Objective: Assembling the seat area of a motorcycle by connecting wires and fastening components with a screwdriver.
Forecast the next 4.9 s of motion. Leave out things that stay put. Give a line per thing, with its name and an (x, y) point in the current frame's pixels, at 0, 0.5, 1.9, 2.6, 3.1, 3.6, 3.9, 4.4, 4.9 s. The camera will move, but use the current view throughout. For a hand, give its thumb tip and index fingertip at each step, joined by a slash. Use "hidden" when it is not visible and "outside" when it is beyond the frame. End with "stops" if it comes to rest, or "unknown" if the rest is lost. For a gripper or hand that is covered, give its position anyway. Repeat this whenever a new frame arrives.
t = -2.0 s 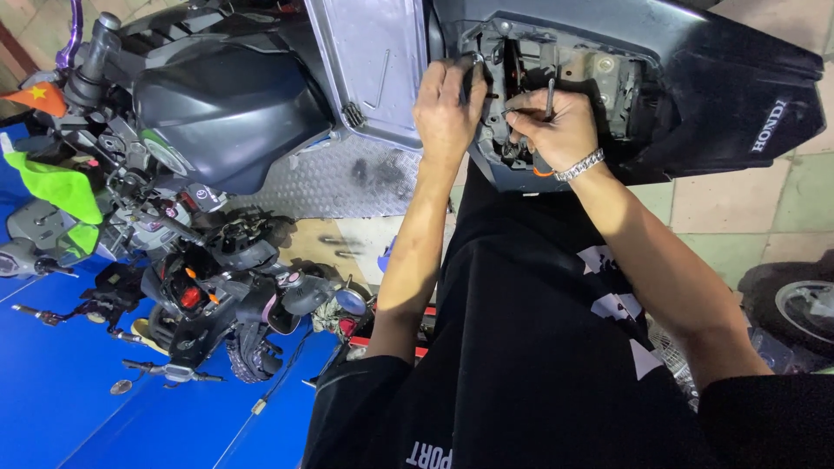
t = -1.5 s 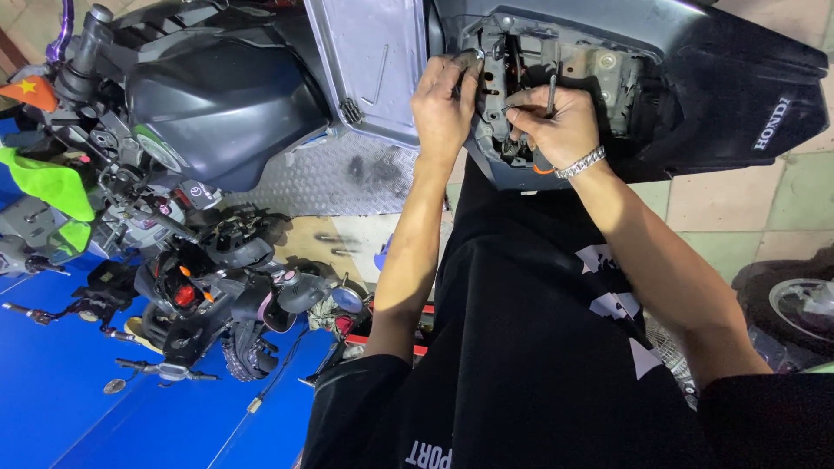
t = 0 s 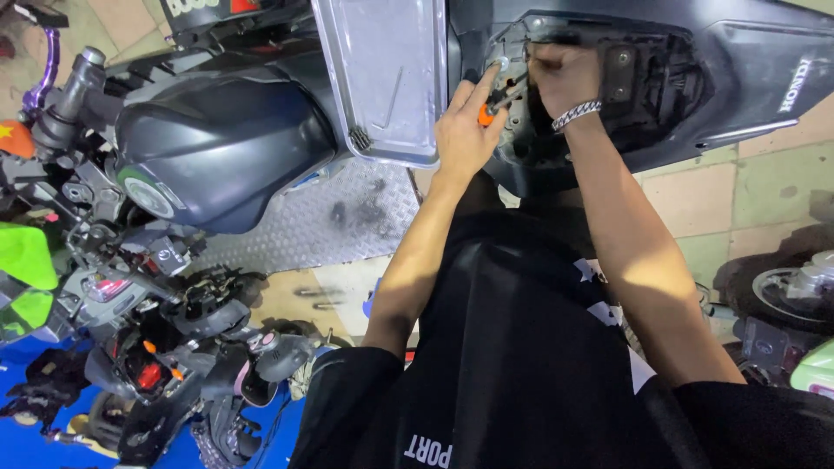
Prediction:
orange and black screwdriver: (487, 115) (489, 119) (489, 118) (491, 119) (489, 117) (491, 120) (490, 119) (491, 113) (461, 110)
left hand: (501, 107)/(494, 65) (504, 118)/(496, 65) (506, 116)/(493, 62) (507, 117)/(492, 64) (506, 118)/(492, 62) (508, 117)/(495, 63) (507, 119)/(492, 65) (503, 108)/(495, 62) (475, 117)/(462, 93)
right hand: (528, 62)/(525, 52) (534, 64)/(532, 57) (524, 61)/(538, 55) (516, 59)/(547, 56) (524, 56)/(551, 59) (531, 48)/(554, 60) (527, 49)/(509, 46) (528, 48)/(514, 56) (534, 63)/(527, 58)

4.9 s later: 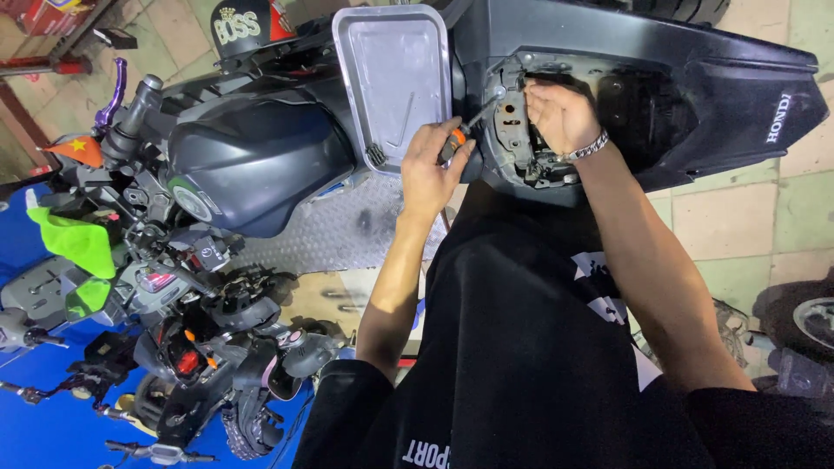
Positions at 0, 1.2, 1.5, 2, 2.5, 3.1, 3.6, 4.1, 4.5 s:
orange and black screwdriver: (457, 137) (480, 123) (478, 114) (481, 113) stops
silver screw with washer: (500, 91) (505, 89) (510, 88) stops
left hand: (470, 143)/(458, 121) (499, 118)/(483, 108) (473, 125)/(496, 110) (498, 115)/(493, 101) (487, 119)/(492, 97) (493, 111)/(484, 93) (490, 112)/(481, 95) stops

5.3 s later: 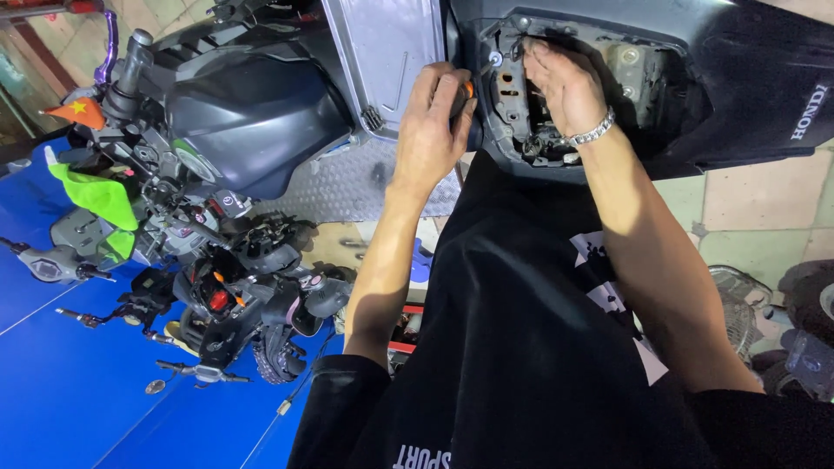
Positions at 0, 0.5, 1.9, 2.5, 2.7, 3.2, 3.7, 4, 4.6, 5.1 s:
orange and black screwdriver: (467, 90) (464, 90) (451, 90) (409, 110) (403, 116) (405, 120) (415, 120) (417, 123) (441, 122) (434, 125)
small dark metal clip: hidden hidden hidden hidden hidden hidden hidden hidden (580, 105) (549, 118)
left hand: (471, 99)/(465, 77) (465, 94)/(471, 83) (468, 83)/(463, 78) (422, 104)/(414, 104) (415, 108)/(408, 113) (416, 115)/(409, 118) (427, 117)/(420, 115) (429, 118)/(422, 119) (460, 122)/(451, 115) (451, 120)/(457, 119)
right hand: (540, 51)/(526, 36) (536, 61)/(528, 53) (548, 50)/(559, 64) (564, 47)/(550, 47) unknown

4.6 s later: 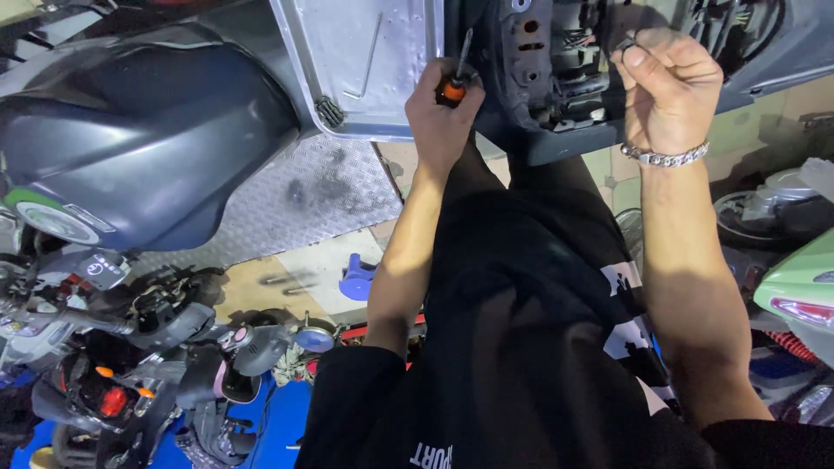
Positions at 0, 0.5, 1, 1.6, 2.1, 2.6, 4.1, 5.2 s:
orange and black screwdriver: (453, 90) (462, 89) (475, 165) (534, 369) (435, 438) (428, 423) (451, 393) (451, 393)
small dark metal clip: (627, 42) (601, 59) (541, 196) hidden hidden hidden hidden hidden
left hand: (477, 86)/(467, 79) (489, 78)/(490, 77) (502, 174)/(514, 171) (525, 379)/(528, 368) (437, 444)/(439, 440) (445, 434)/(444, 429) (477, 414)/(482, 417) (484, 406)/(487, 400)
right hand: (626, 53)/(644, 61) (606, 58)/(622, 66) (550, 203)/(550, 203) (493, 336)/(499, 337) (441, 441)/(431, 428) (418, 414)/(412, 413) (445, 399)/(445, 395) (445, 398)/(443, 397)

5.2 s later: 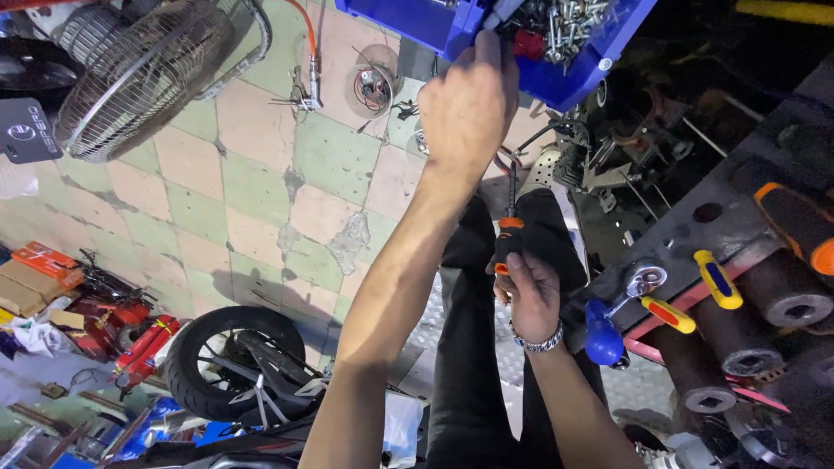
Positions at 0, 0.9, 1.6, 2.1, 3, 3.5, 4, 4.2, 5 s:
left hand: (513, 50)/(493, 45) (525, 33)/(553, 11) (563, 21)/(567, 46) (563, 15)/(570, 39) (440, 131)/(446, 139) (424, 145)/(427, 148) (502, 39)/(504, 39) (492, 50)/(491, 48) (526, 86)/(517, 82)

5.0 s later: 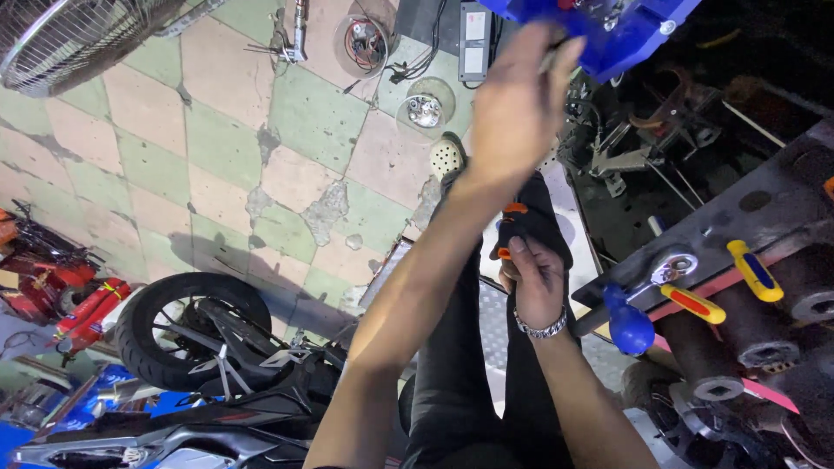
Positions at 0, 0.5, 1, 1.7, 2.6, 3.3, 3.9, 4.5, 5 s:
orange and black screwdriver: (515, 211) hidden hidden (515, 208) (520, 212) (511, 210) (497, 212) (494, 211) (452, 196)
small silver screw: hidden hidden hidden hidden hidden (555, 48) (503, 101) (488, 142) hidden
left hand: (576, 49)/(561, 44) (637, 23)/outside (604, 37)/(615, 0) (537, 80)/(540, 34) (571, 11)/(595, 14) (558, 71)/(550, 56) (501, 122)/(499, 128) (494, 149)/(486, 138) (411, 181)/(405, 173)
right hand: (516, 242)/(505, 258) (519, 245)/(512, 266) (516, 243)/(504, 254) (517, 239)/(503, 252) (519, 242)/(515, 267) (511, 238)/(494, 255) (497, 240)/(483, 254) (495, 240)/(484, 249) (444, 215)/(434, 224)

